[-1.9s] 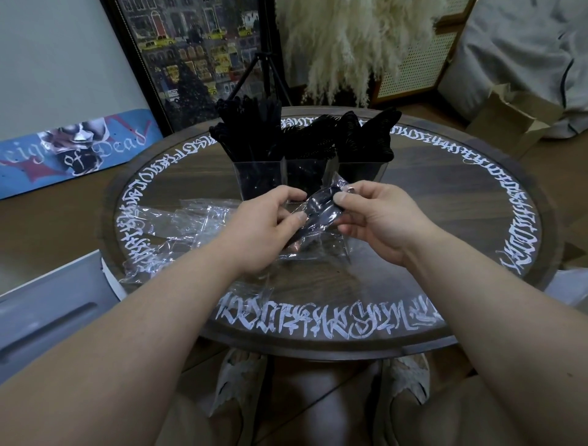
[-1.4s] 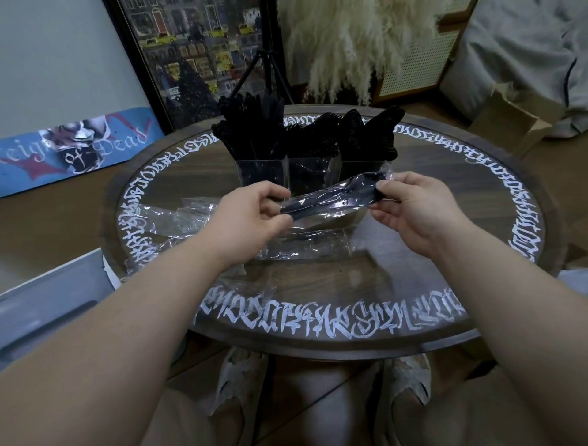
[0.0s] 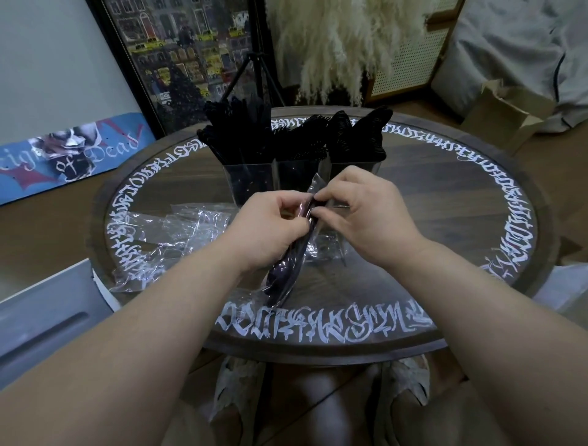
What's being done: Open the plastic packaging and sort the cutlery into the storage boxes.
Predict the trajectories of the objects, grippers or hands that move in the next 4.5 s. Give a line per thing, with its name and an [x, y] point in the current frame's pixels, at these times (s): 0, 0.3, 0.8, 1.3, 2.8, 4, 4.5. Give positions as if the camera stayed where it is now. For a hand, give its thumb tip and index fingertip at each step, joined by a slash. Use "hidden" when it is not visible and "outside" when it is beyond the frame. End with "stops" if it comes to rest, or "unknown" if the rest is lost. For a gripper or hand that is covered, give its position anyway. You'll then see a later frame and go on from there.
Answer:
clear plastic cutlery wrapper: [294, 246] [293, 248] [289, 233] [281, 242] [291, 254] [289, 249] [318, 206]
black plastic spoon: [292, 253] [291, 255] [281, 245] [275, 250] [288, 261] [285, 255] [308, 211]
left hand: [307, 223]/[330, 205] [313, 228]/[336, 205] [287, 228]/[313, 210] [296, 214]/[314, 211] [309, 215]/[322, 201] [315, 221]/[313, 214] [295, 214]/[306, 215]
right hand: [312, 211]/[316, 197] [310, 202]/[319, 198] [320, 210]/[330, 196] [311, 212]/[312, 198] [314, 200]/[313, 197] [317, 188]/[335, 203] [354, 198]/[353, 191]

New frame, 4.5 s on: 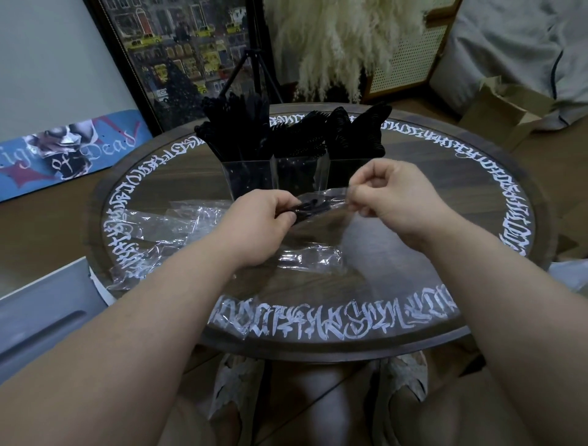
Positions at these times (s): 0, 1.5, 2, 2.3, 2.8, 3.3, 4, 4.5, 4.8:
clear plastic cutlery wrapper: [317, 203] [303, 197] [273, 208] [287, 219] [306, 229] [308, 223] hidden hidden hidden
black plastic knife: hidden hidden [335, 203] [346, 215] [355, 234] [370, 232] [355, 215] [266, 67] [247, 72]
black plastic fork: hidden hidden [335, 203] [346, 215] [355, 233] [370, 232] [374, 219] [346, 97] [334, 85]
black plastic spoon: [308, 208] [303, 197] [333, 202] [346, 214] [352, 228] [370, 229] [369, 207] [363, 86] [348, 66]
left hand: [295, 211]/[306, 212] [246, 203]/[256, 207] [239, 196]/[235, 166] [279, 213]/[296, 191] [316, 247]/[317, 211] [305, 243]/[300, 216] [334, 189]/[336, 191] [261, 17]/outside [236, 20]/[244, 28]
right hand: [353, 194]/[352, 187] [355, 189]/[358, 190] [374, 196]/[377, 198] [383, 208]/[386, 209] [358, 235]/[361, 213] [392, 236]/[389, 237] [369, 225]/[364, 231] [352, 101]/[346, 119] [343, 82]/[329, 109]

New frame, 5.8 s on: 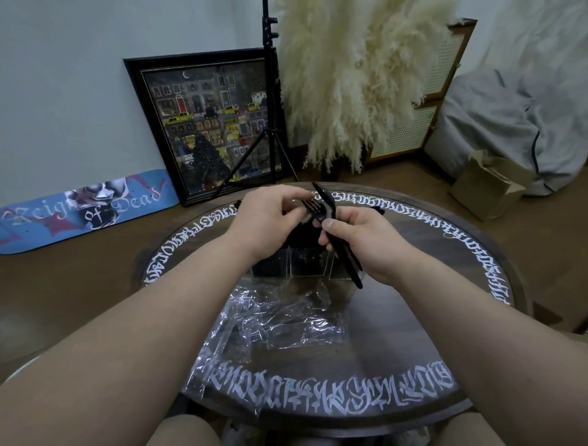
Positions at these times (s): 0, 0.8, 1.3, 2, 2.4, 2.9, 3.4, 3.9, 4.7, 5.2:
black plastic fork: [331, 232] [304, 208] hidden hidden hidden hidden hidden hidden hidden hidden
black plastic spoon: [338, 225] [387, 198] [399, 162] hidden hidden hidden hidden hidden hidden hidden
clear three-compartment cutlery box: [308, 258] [308, 258] [308, 258] [308, 258] [311, 255] [314, 250] [328, 227] [333, 220] stops
bunch of empty clear plastic wrappers: [271, 320] [271, 320] [271, 320] [271, 320] [271, 320] [271, 320] [271, 320] [271, 320] [271, 320] [248, 283]
left hand: [302, 209]/[313, 196] [305, 185]/[306, 186] [337, 247]/[316, 213] [340, 235]/[323, 195] [270, 250]/[217, 218] [294, 246]/[256, 231] [312, 223]/[275, 211] [299, 263]/[274, 242] [234, 311]/[212, 259] [230, 289]/[218, 284]
right hand: [324, 221]/[315, 231] [386, 193]/[380, 187] [411, 147]/[408, 140] [371, 213]/[369, 190] [349, 268]/[384, 244] [340, 252]/[369, 238] [349, 223]/[377, 219] [330, 264]/[326, 243] [290, 265]/[293, 236] [308, 255]/[306, 252]

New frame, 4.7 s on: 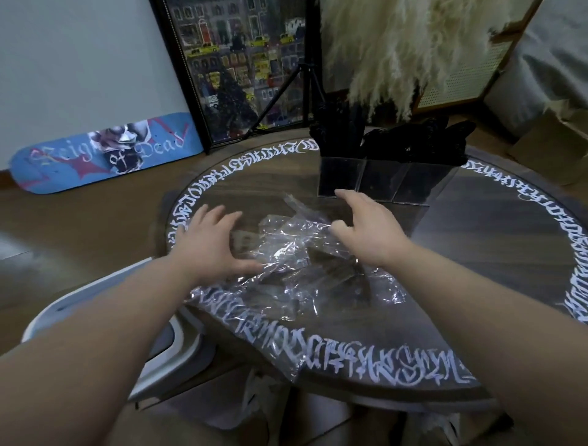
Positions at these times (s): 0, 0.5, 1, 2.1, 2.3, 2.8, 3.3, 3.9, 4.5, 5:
bunch of empty clear plastic wrappers: [294, 257] [294, 233] [345, 201] [336, 249] [339, 246] [294, 228] [282, 258] [46, 304] [94, 347] [104, 361]
gray trash bin swing lid: [101, 308] [101, 308] [101, 308] [101, 308] [101, 308] [101, 308] [101, 308] [148, 309] [144, 263] [147, 268]
left hand: [266, 266]/[240, 208] [261, 242]/[247, 236] [280, 211]/[267, 218] [246, 351]/[248, 266] [242, 334]/[251, 267] [289, 283]/[282, 255] [249, 274]/[228, 216] [64, 378]/[35, 324] [53, 358]/[37, 317] [55, 373]/[37, 326]
right hand: [333, 219]/[337, 185] [352, 209]/[349, 206] [433, 198]/[426, 193] [352, 270]/[357, 244] [361, 262]/[363, 258] [319, 248]/[314, 240] [313, 269]/[308, 264] [101, 304]/[103, 304] [135, 333]/[131, 339] [121, 358]/[137, 353]

